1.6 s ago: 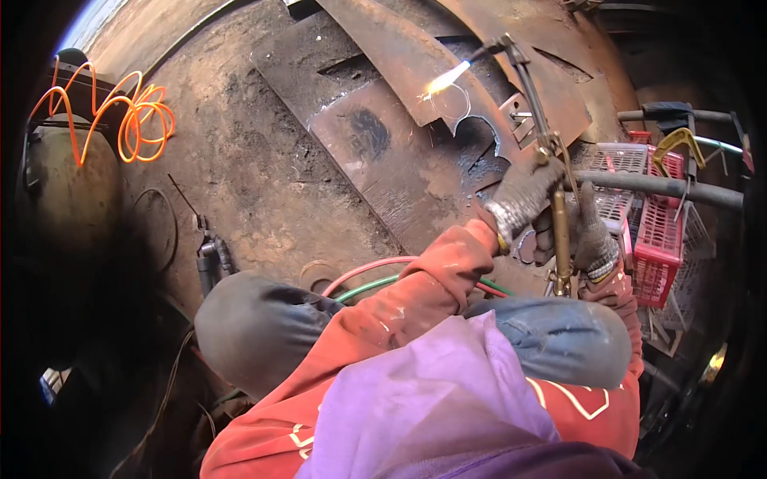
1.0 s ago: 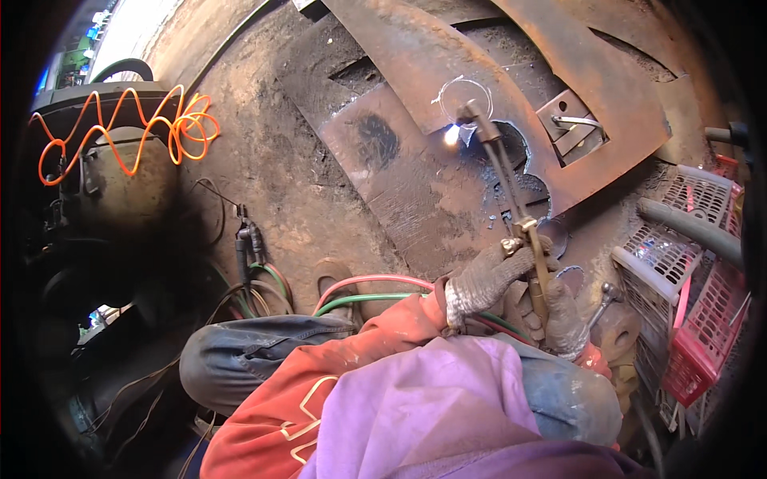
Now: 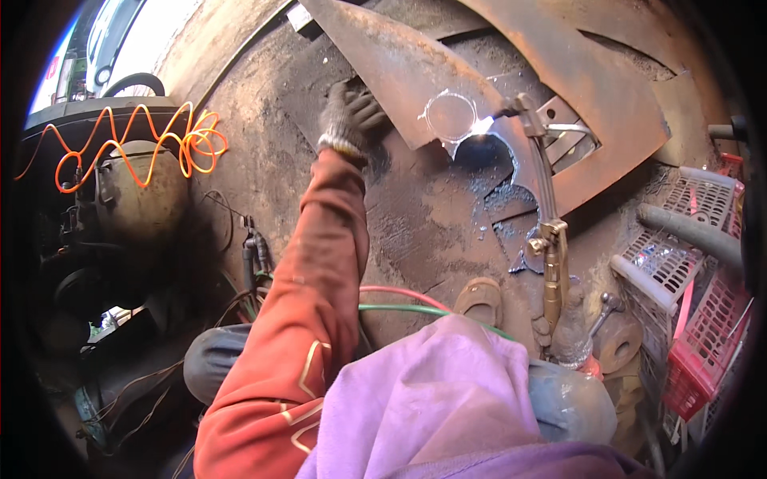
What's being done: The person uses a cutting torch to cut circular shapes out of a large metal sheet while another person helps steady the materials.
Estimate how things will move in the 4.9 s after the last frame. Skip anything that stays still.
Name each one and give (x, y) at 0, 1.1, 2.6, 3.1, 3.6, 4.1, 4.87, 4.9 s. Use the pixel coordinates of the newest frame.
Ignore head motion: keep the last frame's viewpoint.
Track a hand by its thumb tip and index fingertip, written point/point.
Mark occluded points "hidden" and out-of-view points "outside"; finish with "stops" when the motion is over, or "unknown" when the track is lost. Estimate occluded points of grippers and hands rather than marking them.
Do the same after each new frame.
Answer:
brass gas cutting torch: (550, 225) (486, 235) stops
left hand: (346, 81)/(369, 90) (506, 272)/(507, 251) (509, 265)/(511, 247) (509, 265)/(510, 247) (512, 261)/(514, 246) stops
right hand: (558, 292)/(531, 307) (506, 292)/(514, 289) (509, 289)/(516, 288) (510, 288)/(514, 293) (511, 287)/(515, 292) (510, 289)/(515, 294) (514, 294)/(517, 287) (515, 293)/(518, 287)

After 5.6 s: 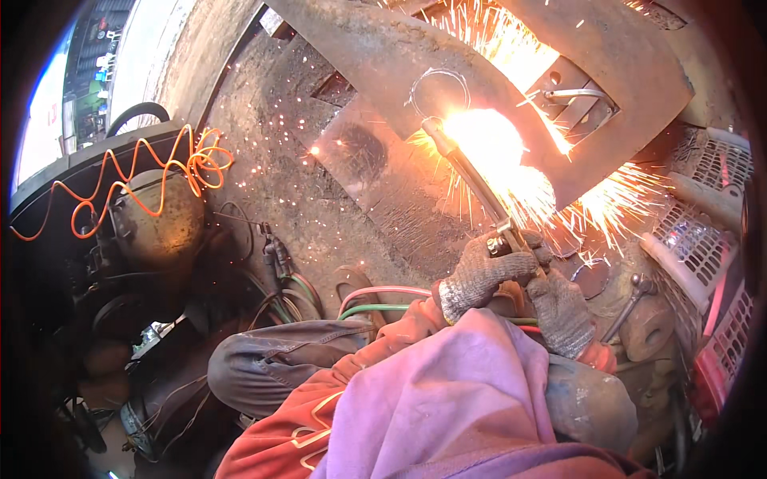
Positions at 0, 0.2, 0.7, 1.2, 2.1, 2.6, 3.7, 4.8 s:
brass gas cutting torch: (506, 226) (504, 226) (505, 227) (507, 228) (547, 211) (558, 215) (552, 203) (552, 202)
left hand: (529, 261)/(533, 239) (528, 258)/(533, 237) (531, 259)/(534, 240) (532, 258)/(536, 245) (546, 255)/(554, 244) (552, 257)/(560, 246) (550, 254)/(552, 246) (549, 253)/(550, 245)
right hand: (531, 285)/(540, 288) (533, 284)/(540, 288) (532, 284)/(537, 282) (533, 289)/(537, 285) (580, 276)/(548, 280) (585, 272)/(550, 272) (587, 257)/(547, 262) (579, 259)/(550, 267)

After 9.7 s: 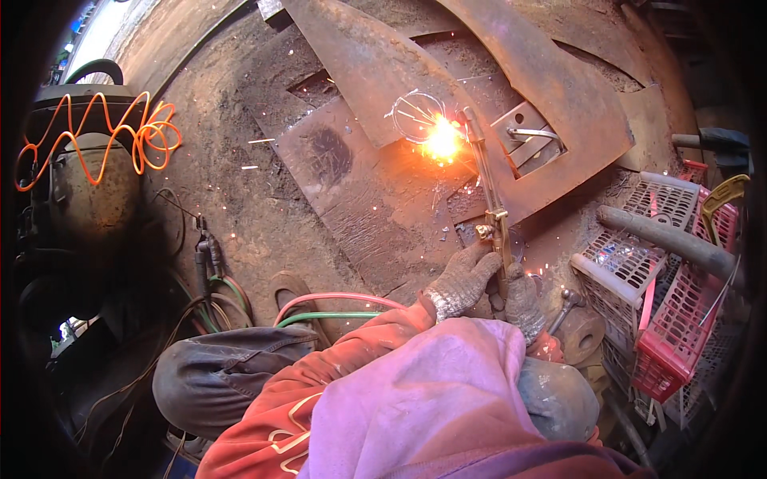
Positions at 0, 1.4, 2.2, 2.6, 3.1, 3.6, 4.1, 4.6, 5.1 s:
brass gas cutting torch: (497, 214) (496, 211) (497, 208) (498, 208) (498, 206) (499, 203) stops
left hand: (499, 259)/(499, 251) (495, 253)/(497, 251) (499, 254)/(501, 252) (501, 251)/(504, 251) (498, 250)/(499, 249) (498, 248)/(498, 242) (500, 246)/(501, 238) (500, 247)/(502, 242) (499, 243)/(500, 234)
right hand: (509, 269)/(488, 274) (513, 259)/(489, 276) (515, 257)/(491, 275) (516, 258)/(491, 273) (514, 255)/(492, 269) (514, 257)/(494, 266) (512, 256)/(492, 268) stops

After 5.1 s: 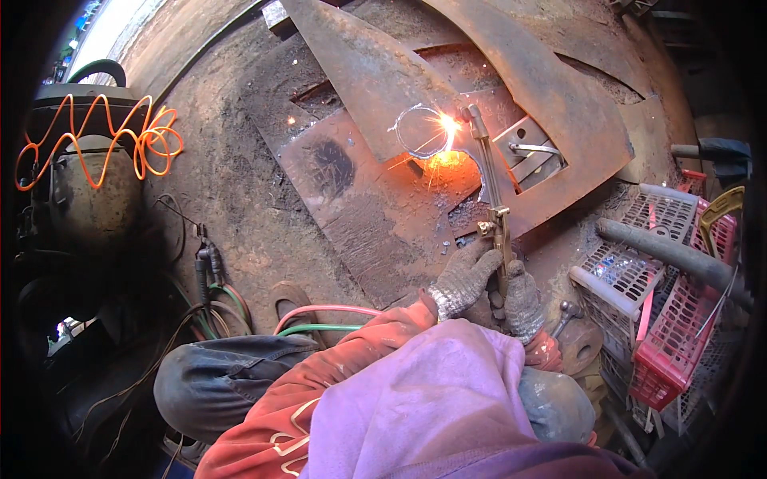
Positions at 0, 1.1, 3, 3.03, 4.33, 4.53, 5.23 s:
right hand: (513, 264)/(496, 278) (514, 258)/(492, 273) (513, 252)/(492, 266) (513, 251)/(491, 265) (525, 254)/(492, 264) (525, 251)/(493, 266) (517, 249)/(490, 262)

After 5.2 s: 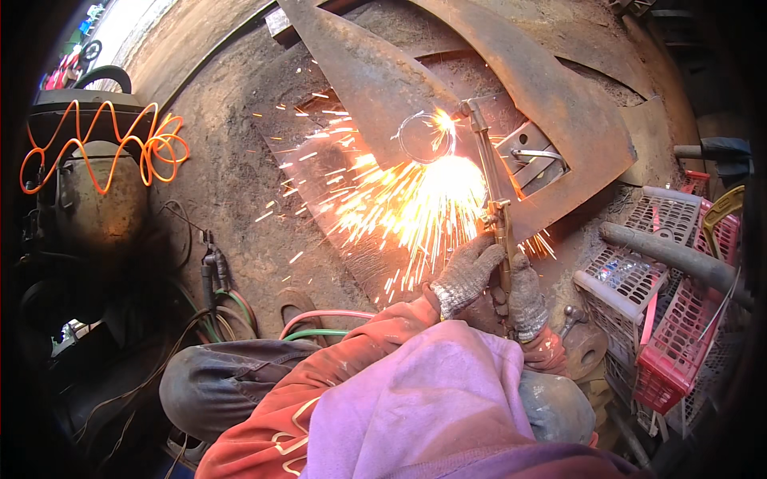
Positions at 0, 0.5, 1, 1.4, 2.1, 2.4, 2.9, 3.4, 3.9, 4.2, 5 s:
brass gas cutting torch: (499, 205) (498, 204) (497, 202) (499, 200) (497, 199) (496, 198) (494, 196) (495, 195) stops
right hand: (519, 254)/(493, 268) (517, 253)/(491, 269) (516, 251)/(492, 271) (516, 249)/(494, 261) (515, 247)/(490, 263) (515, 248)/(492, 264) (514, 244)/(492, 258) stops

